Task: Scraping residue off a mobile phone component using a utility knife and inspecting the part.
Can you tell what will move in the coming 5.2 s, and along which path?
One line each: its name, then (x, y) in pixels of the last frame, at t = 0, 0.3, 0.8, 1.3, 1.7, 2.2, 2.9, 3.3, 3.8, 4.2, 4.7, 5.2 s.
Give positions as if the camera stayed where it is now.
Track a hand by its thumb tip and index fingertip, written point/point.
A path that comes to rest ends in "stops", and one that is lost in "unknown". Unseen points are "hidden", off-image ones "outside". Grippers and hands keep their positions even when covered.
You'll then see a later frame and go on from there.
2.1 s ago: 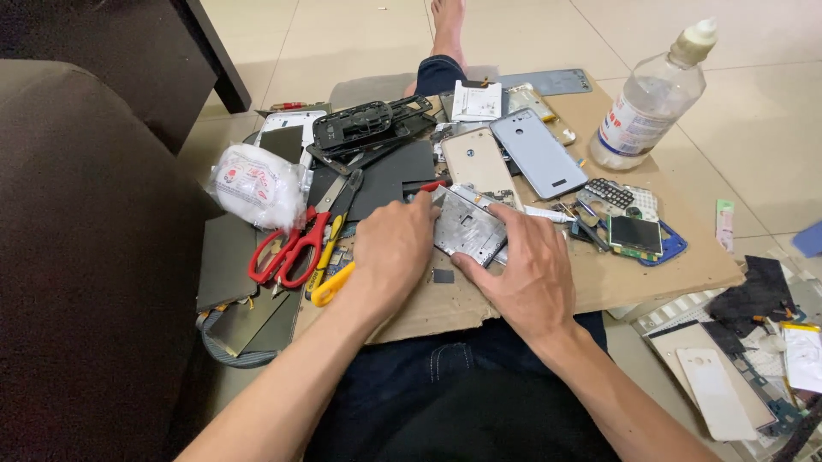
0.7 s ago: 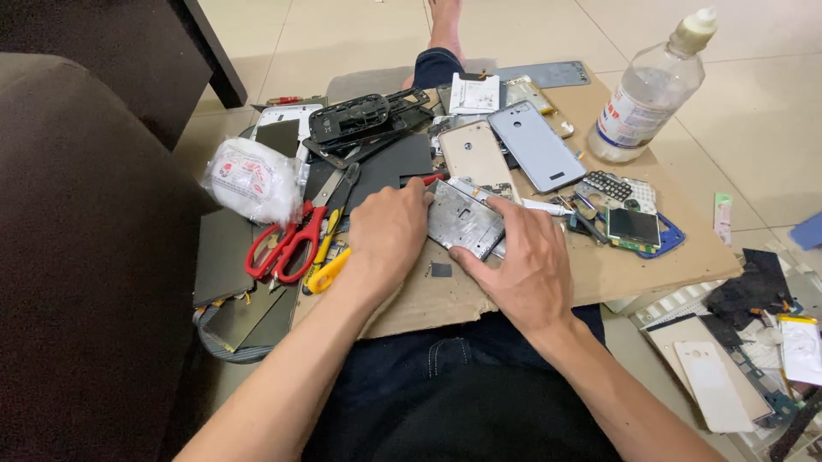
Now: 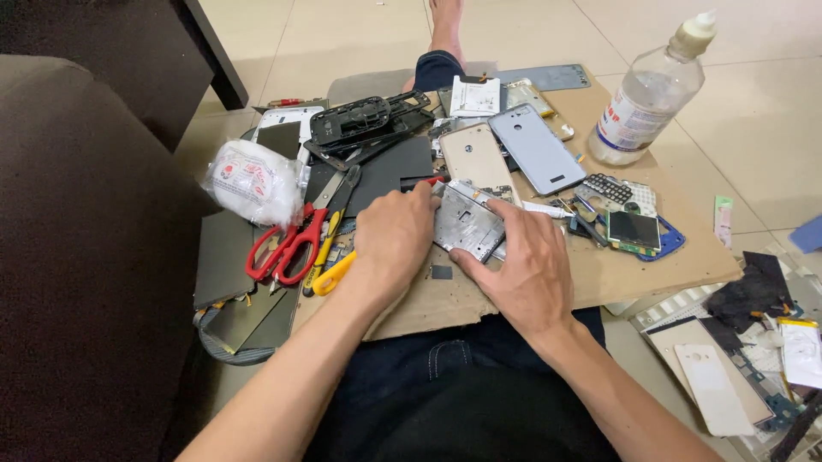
left hand: (433, 201)/(418, 204) (436, 203)/(420, 206) (436, 204)/(423, 206) (442, 208)/(427, 212) (440, 204)/(427, 209) (443, 210)/(428, 218) (436, 207)/(422, 208) (437, 210)/(423, 213) (430, 209)/(418, 212) (434, 210)/(421, 211) (432, 213)/(419, 211) (422, 205)/(407, 208)

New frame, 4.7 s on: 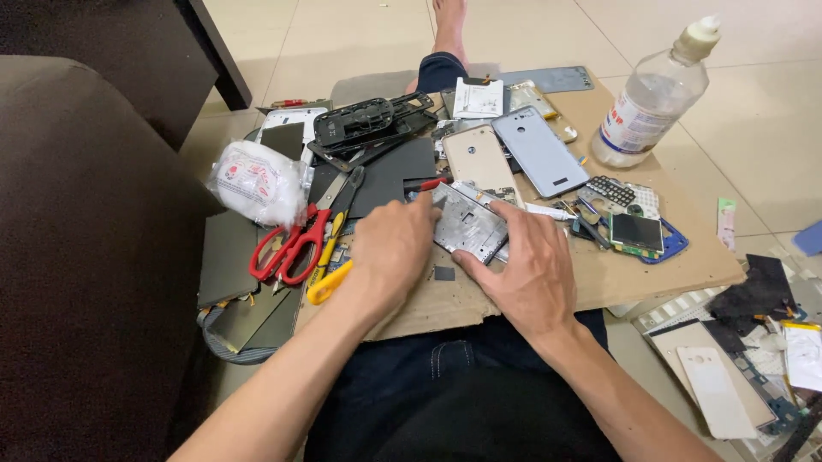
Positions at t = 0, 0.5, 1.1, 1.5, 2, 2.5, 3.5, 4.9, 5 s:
yellow utility knife: (342, 275) (334, 273) (327, 290) (370, 260) (370, 260) (370, 260) (370, 260) (424, 230) (435, 238)
silver metal phone plate: (469, 226) (465, 223) (462, 217) (476, 205) (469, 163) (404, 164) (451, 182) (492, 229) (492, 230)
yellow-handled brush: (331, 243) (331, 243) (331, 243) (337, 187) (330, 170) (365, 190) hidden (343, 214) (343, 214)
left hand: (434, 214)/(420, 212) (424, 206)/(409, 210) (414, 204)/(403, 214) (355, 221)/(340, 214) (334, 199)/(335, 184) (357, 205)/(366, 213) (375, 224)/(396, 200) (411, 246)/(415, 234) (423, 258)/(430, 247)
right hand: (457, 253)/(493, 201) (457, 252)/(493, 200) (459, 251)/(493, 192) (491, 226)/(528, 186) (494, 175)/(493, 170) (435, 154)/(433, 159) (482, 176)/(477, 180) (519, 217)/(549, 186) (506, 212)/(521, 185)

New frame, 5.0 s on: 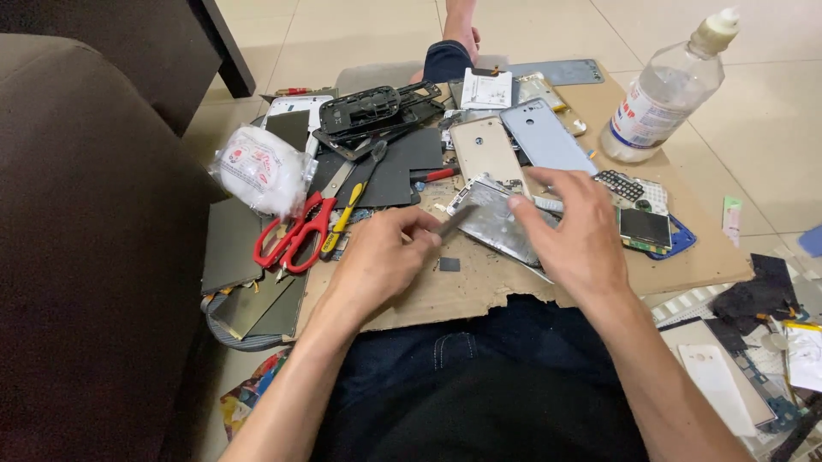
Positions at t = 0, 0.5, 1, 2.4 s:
yellow utility knife: (444, 228) (450, 248) (452, 239) (350, 209)
left hand: (431, 248)/(438, 238) (450, 257)/(460, 248) (448, 249)/(455, 238) (440, 204)/(433, 207)
right hand: (516, 204)/(531, 177) (503, 210)/(496, 219) (523, 182)/(534, 188) (499, 262)/(502, 197)

